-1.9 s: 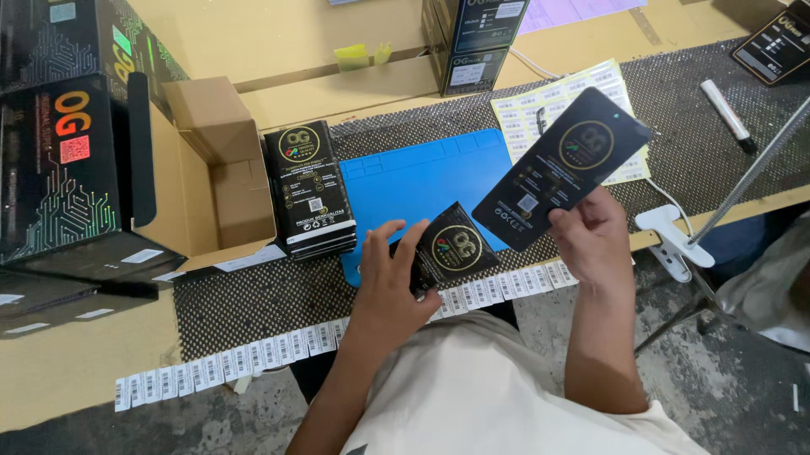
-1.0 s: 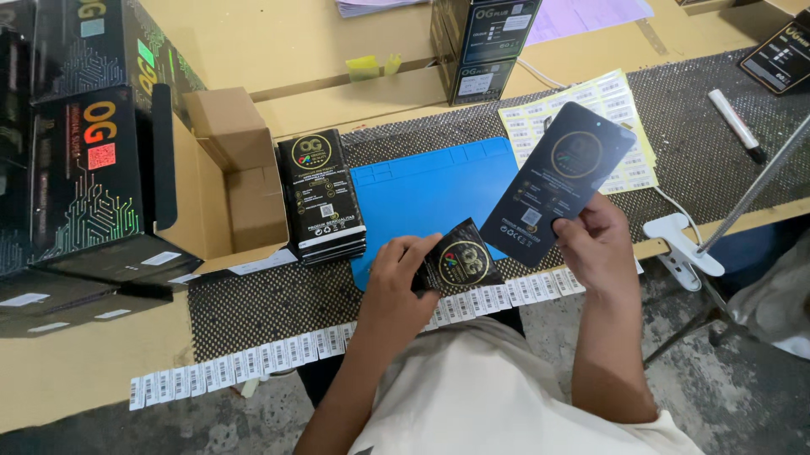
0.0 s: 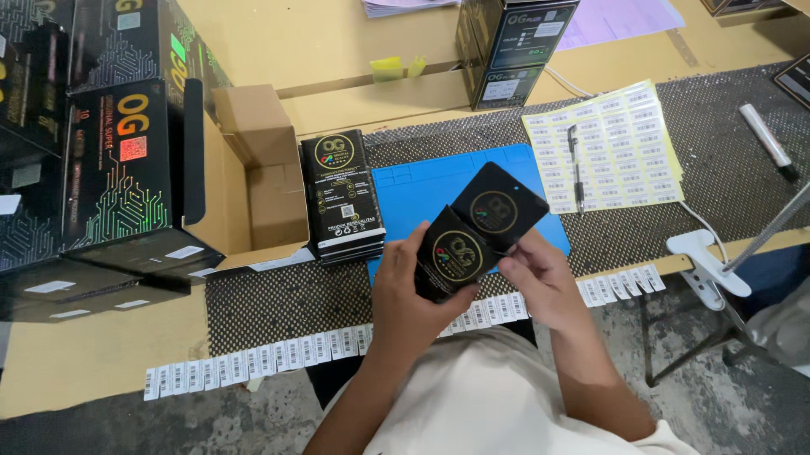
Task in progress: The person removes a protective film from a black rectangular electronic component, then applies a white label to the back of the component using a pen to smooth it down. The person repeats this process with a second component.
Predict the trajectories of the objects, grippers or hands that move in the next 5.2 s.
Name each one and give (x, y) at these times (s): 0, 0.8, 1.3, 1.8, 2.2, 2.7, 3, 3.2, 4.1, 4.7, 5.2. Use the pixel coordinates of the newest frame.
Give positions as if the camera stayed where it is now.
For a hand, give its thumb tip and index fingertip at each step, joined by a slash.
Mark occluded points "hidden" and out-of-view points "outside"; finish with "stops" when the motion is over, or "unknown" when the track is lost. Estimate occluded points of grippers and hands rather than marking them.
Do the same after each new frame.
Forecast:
black OG packaging sleeve: (452, 257) (480, 217) (589, 184) (593, 177) (579, 180) (567, 199) stops
black OG packaging sleeve: (342, 188) (342, 188) (342, 188) (342, 188) (342, 188) (350, 213) (442, 282) (452, 281) (443, 290) (422, 272) (421, 261)
black phone display panel: hidden hidden hidden hidden hidden hidden hidden hidden hidden (547, 234) (560, 204)
left hand: (476, 286)/(425, 221) (470, 287)/(409, 220) (447, 303)/(431, 249) (441, 301)/(428, 253) (432, 299)/(428, 262) (384, 278)/(370, 262) (410, 316)/(392, 323) (415, 315)/(395, 257) (417, 325)/(378, 253) (404, 312)/(351, 245) (414, 292)/(404, 240)
right hand: (492, 256)/(481, 223) (499, 257)/(478, 241) (606, 216)/(586, 202) (596, 206)/(616, 183) (570, 228)/(596, 197) (528, 267)/(516, 235) (515, 254)/(505, 221) (520, 252)/(532, 241) (506, 273)/(490, 254) (596, 232)/(589, 234) (609, 207)/(604, 191)

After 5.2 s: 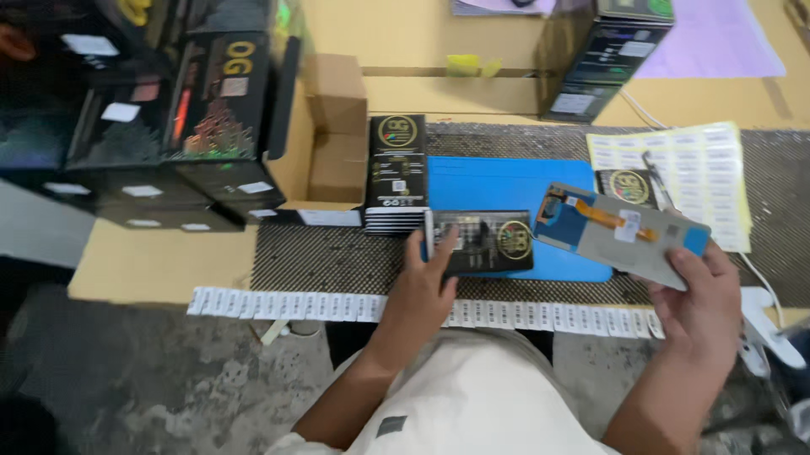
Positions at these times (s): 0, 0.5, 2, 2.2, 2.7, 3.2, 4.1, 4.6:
black OG packaging sleeve: (478, 241) (529, 279) stops
black phone display panel: (620, 235) (546, 272) (520, 224) (560, 237) (574, 197) (566, 152) (593, 158) (523, 148)
translucent printed protective film: hidden hidden (523, 272) (553, 280) (530, 255) (512, 260) (523, 292) (474, 284)
left hand: (452, 281)/(456, 228) (472, 288)/(483, 278) (440, 245)/(435, 214) (444, 233)/(441, 202) (451, 214)/(441, 182) (419, 185)/(402, 148) (418, 200)/(405, 153) (372, 194)/(346, 146)
right hand: (673, 250)/(671, 232) (625, 253)/(581, 221) (581, 300)/(591, 299) (639, 309)/(636, 319) (603, 297)/(618, 306) (623, 288)/(627, 285) (689, 297)/(664, 298) (646, 305)/(623, 288)

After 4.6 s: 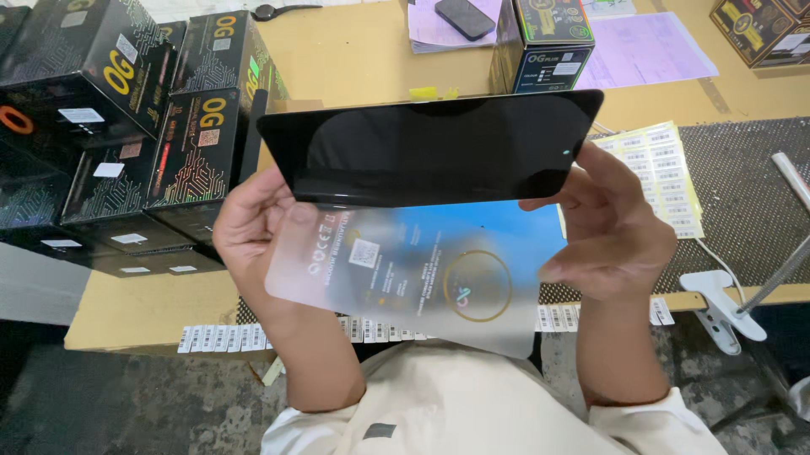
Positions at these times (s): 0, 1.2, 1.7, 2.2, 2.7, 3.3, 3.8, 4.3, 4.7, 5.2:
black phone display panel: (430, 149) (364, 166) (370, 160) (387, 162) (381, 170) (390, 169) (407, 208) (408, 172) (430, 175) (443, 194)
translucent printed protective film: (408, 276) (345, 300) (346, 291) (357, 294) (353, 298) (371, 294) (366, 320) (421, 265) (454, 246) (450, 227)
left hand: (305, 206)/(280, 168) (231, 221)/(201, 184) (234, 211)/(208, 170) (255, 218)/(218, 179) (251, 226)/(218, 184) (268, 230)/(238, 190) (274, 243)/(257, 210) (321, 229)/(295, 198) (356, 233)/(333, 197) (377, 241)/(367, 202)
right hand: (562, 274)/(545, 263) (519, 293)/(502, 275) (511, 292)/(498, 280) (516, 299)/(505, 279) (513, 295)/(501, 281) (526, 285)/(513, 278) (513, 322)/(500, 312) (523, 235)/(524, 252) (549, 234)/(542, 233) (538, 222)/(542, 228)

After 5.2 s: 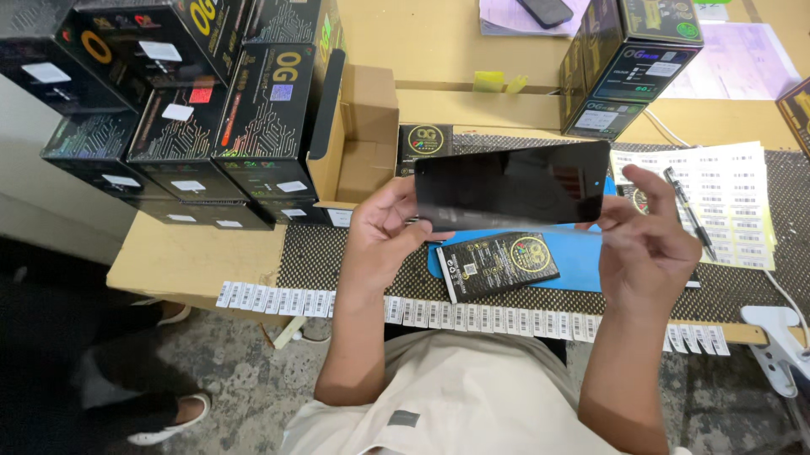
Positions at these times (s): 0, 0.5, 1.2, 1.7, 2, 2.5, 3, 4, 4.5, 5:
black phone display panel: (511, 186) (504, 199) (513, 221) (499, 231) (512, 226) (518, 240) (508, 235) (486, 164) (508, 174) (517, 184)
translucent printed protective film: (513, 221) (504, 201) (513, 221) (499, 231) (511, 219) (518, 206) (508, 235) (486, 164) (508, 174) (517, 184)
left hand: (433, 225)/(431, 183) (414, 225)/(413, 182) (423, 236)/(426, 195) (411, 203)/(413, 213) (424, 212)/(429, 214) (436, 223)/(438, 228) (431, 223)/(432, 217) (473, 234)/(453, 213) (491, 248)/(469, 224) (494, 258)/(473, 233)
right hand: (607, 230)/(611, 237) (604, 218)/(610, 199) (599, 258)/(602, 252) (597, 254)/(588, 246) (605, 216)/(604, 207) (617, 171)/(620, 165) (663, 240)/(665, 259) (510, 223)/(498, 199) (505, 222)/(495, 216) (534, 215)/(506, 228)

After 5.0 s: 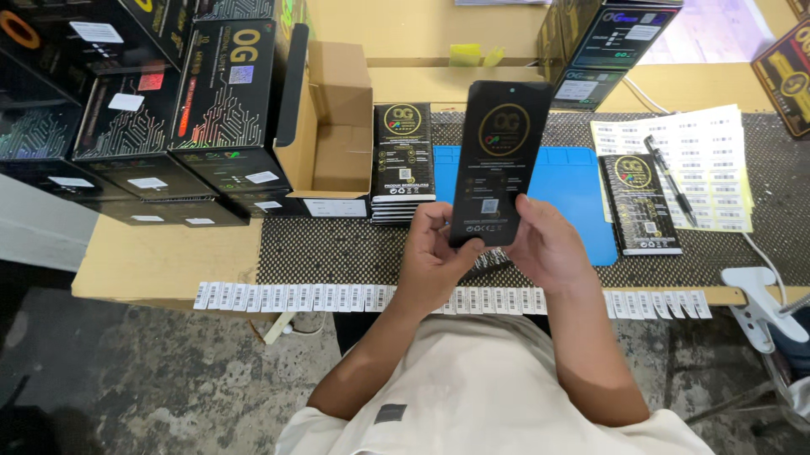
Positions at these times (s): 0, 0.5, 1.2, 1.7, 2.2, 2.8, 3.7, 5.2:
black phone display panel: (500, 164) (453, 153) (466, 144) (457, 149) (413, 128) (446, 149) (473, 177) (486, 213)
left hand: (480, 242)/(458, 218) (469, 230)/(457, 180) (479, 250)/(482, 184) (468, 245)/(454, 166) (443, 217)/(423, 147) (463, 224)/(447, 164) (473, 247)/(463, 192) (475, 269)/(464, 189)
right hand: (518, 195)/(490, 210) (468, 241)/(470, 191) (506, 264)/(498, 251) (474, 256)/(470, 252) (466, 313)/(464, 283) (478, 309)/(477, 300) (471, 273)/(529, 206) (494, 214)/(524, 154)

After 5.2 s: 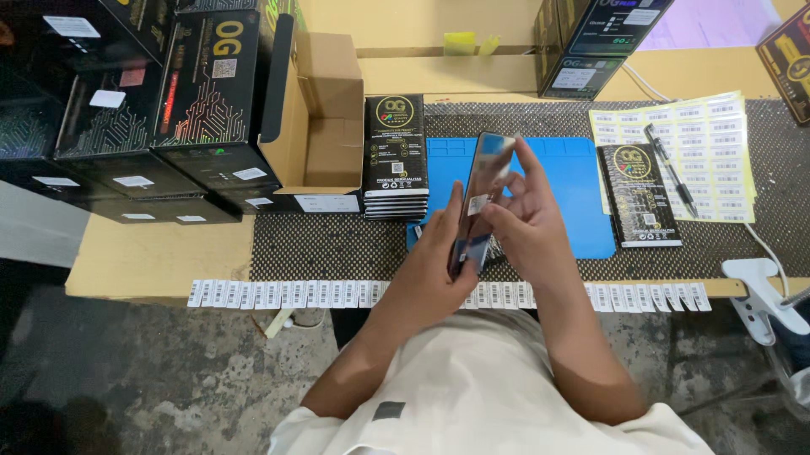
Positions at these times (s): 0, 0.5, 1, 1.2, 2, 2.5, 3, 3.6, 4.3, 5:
black phone display panel: (481, 205) (502, 210) (479, 266) (473, 276) (481, 221) (461, 222) (482, 220) (466, 210) (454, 211) (449, 212)
white barcode label: (702, 297) (702, 297) (702, 297) (702, 297) (702, 297) (714, 298) (551, 283) (462, 248) (444, 238) (443, 235)
black and clear pen: (671, 171) (671, 171) (671, 171) (671, 171) (671, 171) (671, 171) (671, 171) (671, 171) (671, 171) (697, 168)
left hand: (470, 261)/(458, 180) (507, 294)/(529, 281) (503, 298)/(504, 291) (482, 270)/(483, 262) (456, 273)/(482, 237) (461, 290)/(486, 255) (486, 294)/(489, 233) (463, 286)/(459, 233) (458, 284)/(469, 232) (463, 258)/(450, 198)
right hand: (490, 206)/(521, 144) (501, 196)/(477, 157) (485, 273)/(467, 180) (473, 295)/(455, 201) (583, 258)/(587, 190) (725, 289)/(727, 339) (544, 285)/(564, 282) (447, 244)/(489, 247) (571, 228)/(588, 208) (691, 213)/(689, 198)

